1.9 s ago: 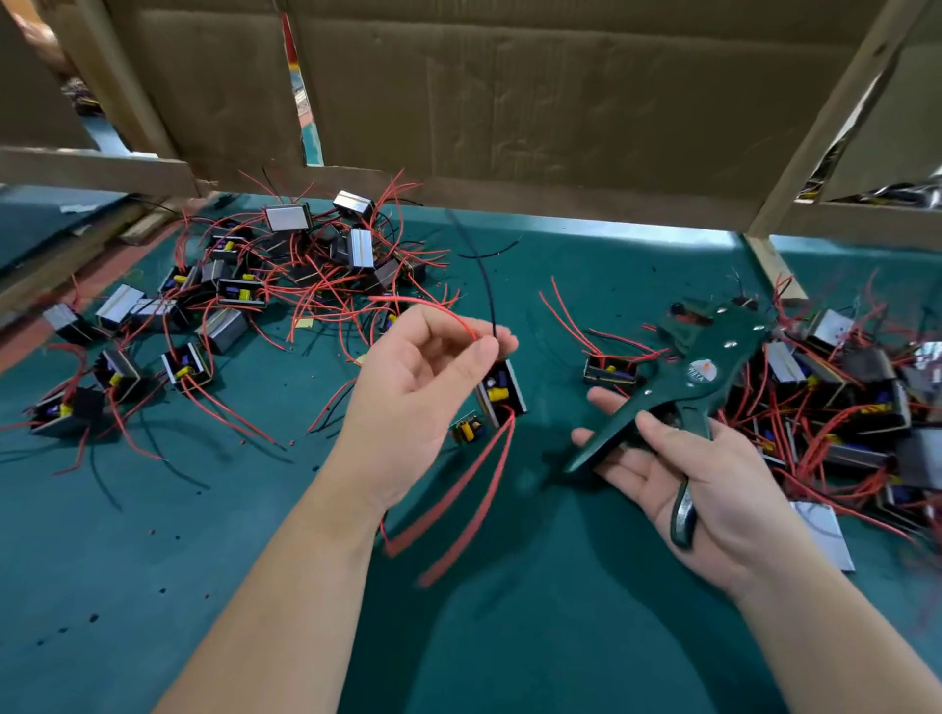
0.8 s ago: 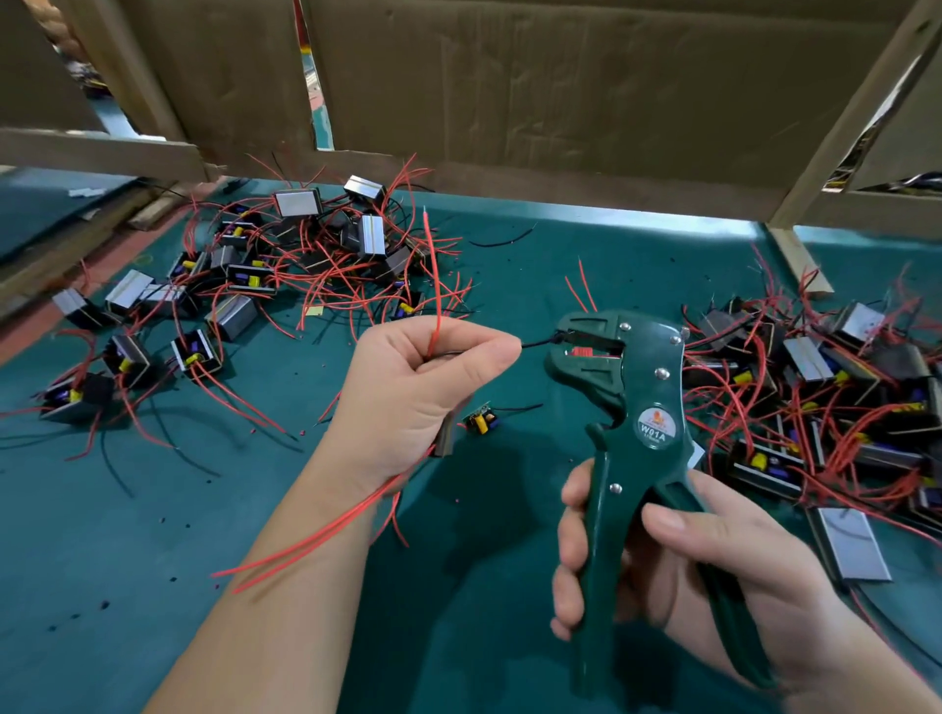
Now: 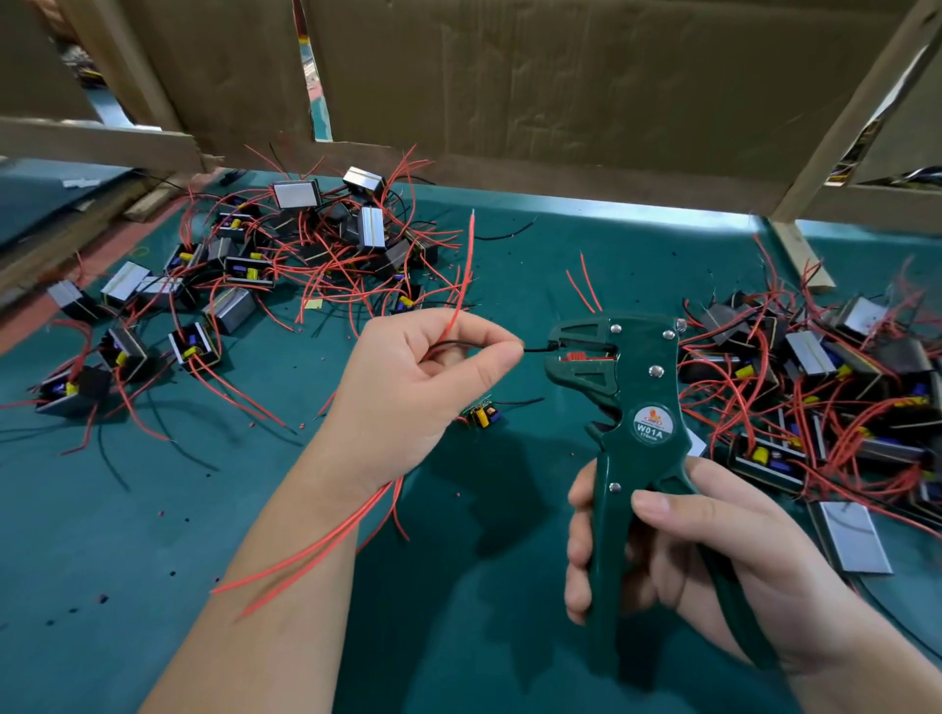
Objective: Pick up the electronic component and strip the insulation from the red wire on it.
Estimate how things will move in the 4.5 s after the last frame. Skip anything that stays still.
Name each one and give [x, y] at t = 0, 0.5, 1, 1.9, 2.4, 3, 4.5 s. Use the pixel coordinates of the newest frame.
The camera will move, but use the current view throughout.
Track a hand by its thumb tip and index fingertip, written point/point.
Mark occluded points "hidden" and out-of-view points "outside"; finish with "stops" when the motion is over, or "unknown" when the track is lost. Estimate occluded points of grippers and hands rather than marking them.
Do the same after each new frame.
green wire stripper: [640, 446] [642, 453] [642, 453] [658, 432] [677, 415] hidden hidden
black boxed component with wires: hidden hidden hidden [451, 439] [470, 435] hidden hidden
left hand: [516, 347]/[524, 344] [524, 353]/[539, 354] [519, 350]/[528, 359] [480, 307]/[499, 336] [483, 338]/[540, 293] unknown
right hand: [636, 518]/[568, 500] [637, 498]/[566, 519] [689, 460]/[571, 519] [685, 401]/[615, 497] [706, 424]/[588, 438] unknown

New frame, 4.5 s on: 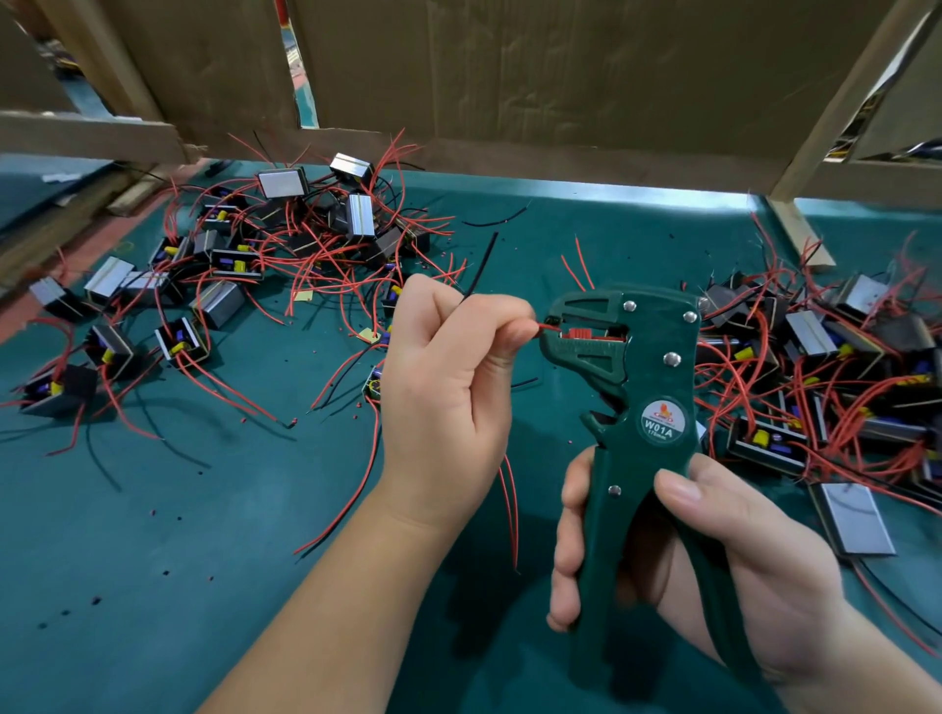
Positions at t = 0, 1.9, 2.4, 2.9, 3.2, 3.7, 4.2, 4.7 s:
green wire stripper: hidden hidden hidden hidden [679, 404] [628, 421] [800, 370] [741, 383]

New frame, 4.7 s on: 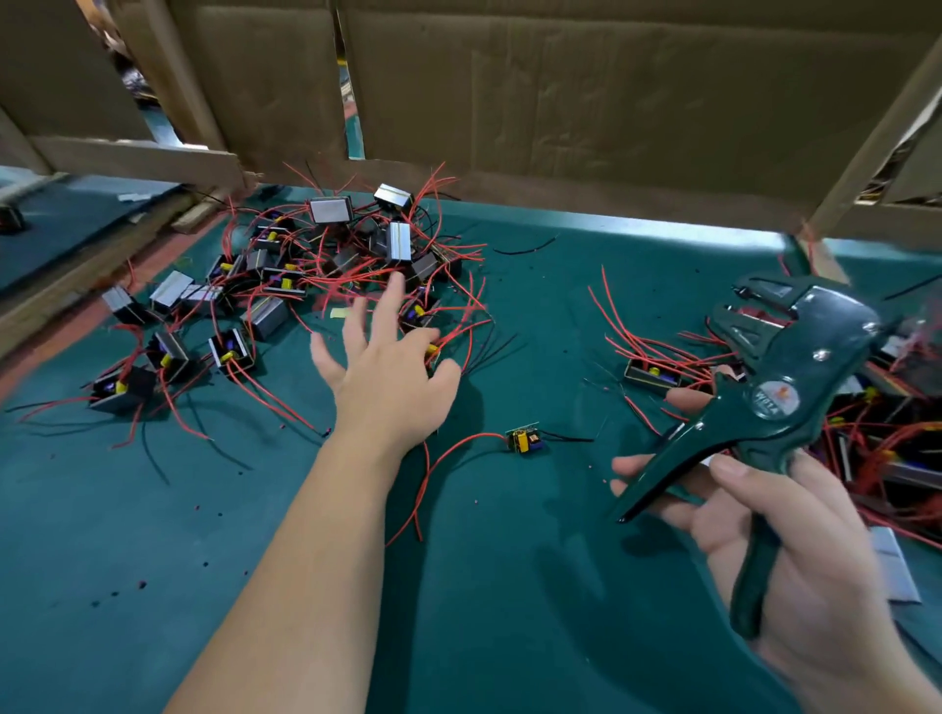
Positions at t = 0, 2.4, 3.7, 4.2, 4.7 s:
green wire stripper: [755, 420] hidden [659, 442] hidden hidden

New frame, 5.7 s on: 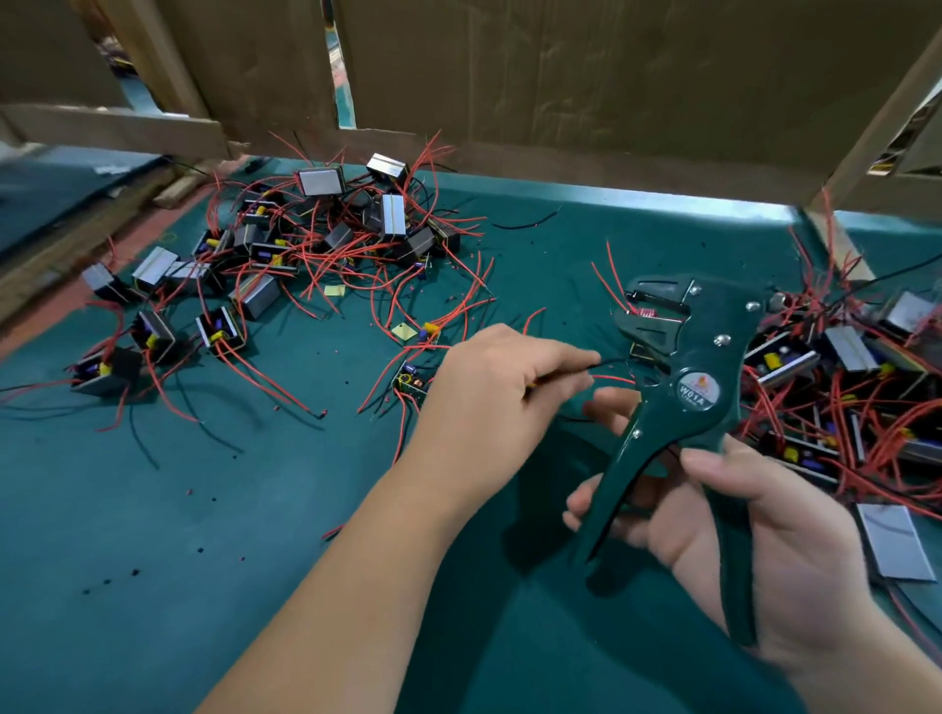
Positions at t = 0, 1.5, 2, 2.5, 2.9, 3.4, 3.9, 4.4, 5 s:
green wire stripper: [683, 412] hidden hidden hidden [797, 405] [729, 403] [731, 401] [749, 397] [746, 400]
silver boxed component with wires: [393, 215] [393, 215] hidden hidden hidden [382, 309] [420, 289] [471, 262] [557, 402]

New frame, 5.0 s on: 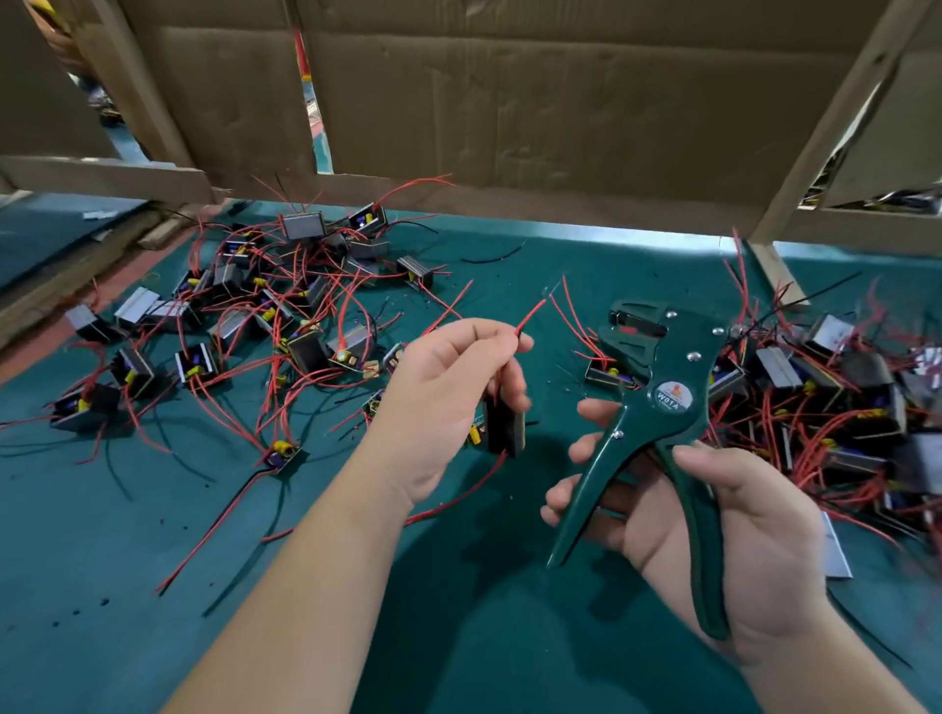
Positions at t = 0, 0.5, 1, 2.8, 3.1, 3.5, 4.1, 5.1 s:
green wire stripper: [658, 417] [680, 414] [659, 421] [601, 459] [604, 460] [610, 457] [629, 442] [600, 457]
silver boxed component with wires: [505, 424] [504, 488] [467, 448] hidden hidden hidden hidden hidden
left hand: [510, 336]/[528, 354] [569, 402]/[566, 427] [507, 346]/[520, 360] [512, 352]/[515, 368] [516, 357]/[520, 369] [516, 348]/[519, 363] [517, 379]/[524, 380] [516, 358]/[522, 353]
right hand: [675, 467]/[564, 409] [717, 458]/[567, 392] [679, 462]/[555, 419] [600, 525]/[532, 495] [598, 514]/[535, 493] [600, 509]/[539, 492] [609, 489]/[581, 493] [592, 516]/[526, 485]

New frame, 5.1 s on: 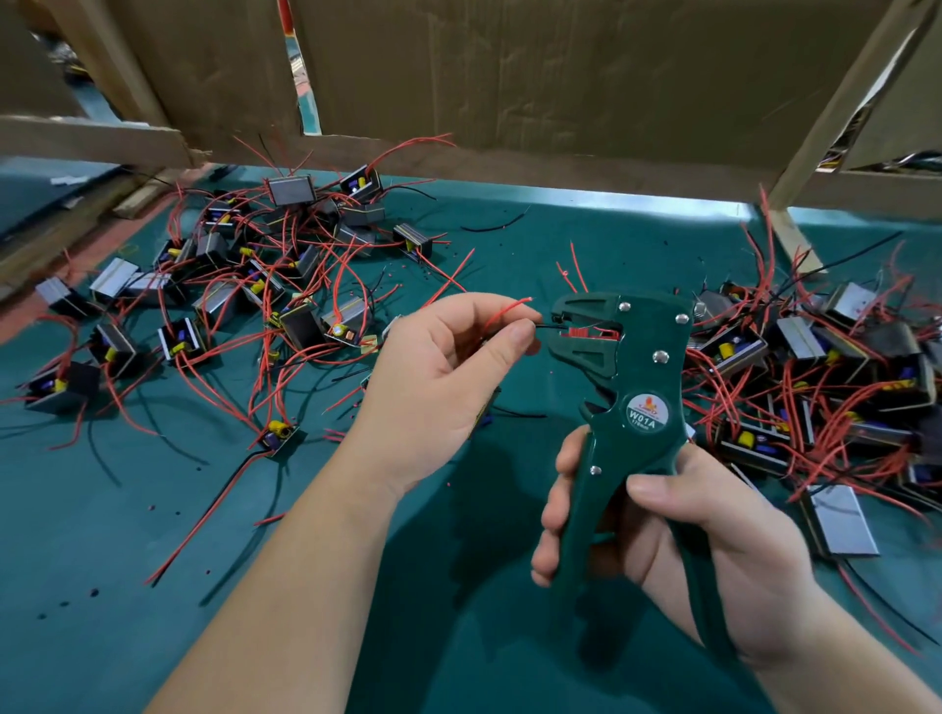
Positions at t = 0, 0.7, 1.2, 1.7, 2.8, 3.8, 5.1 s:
green wire stripper: [631, 434] [634, 441] [637, 441] [639, 442] [645, 409] [738, 381] [703, 394]
silver boxed component with wires: hidden hidden hidden hidden [524, 416] [681, 375] hidden
black boxed component with wires: [300, 327] [300, 327] [300, 327] [300, 327] [300, 327] [300, 327] [358, 263]
left hand: [530, 328]/[539, 322] [534, 327]/[545, 332] [528, 315]/[539, 322] [535, 321]/[545, 331] [492, 325]/[517, 316] [317, 301]/[291, 262] [380, 284]/[351, 292]

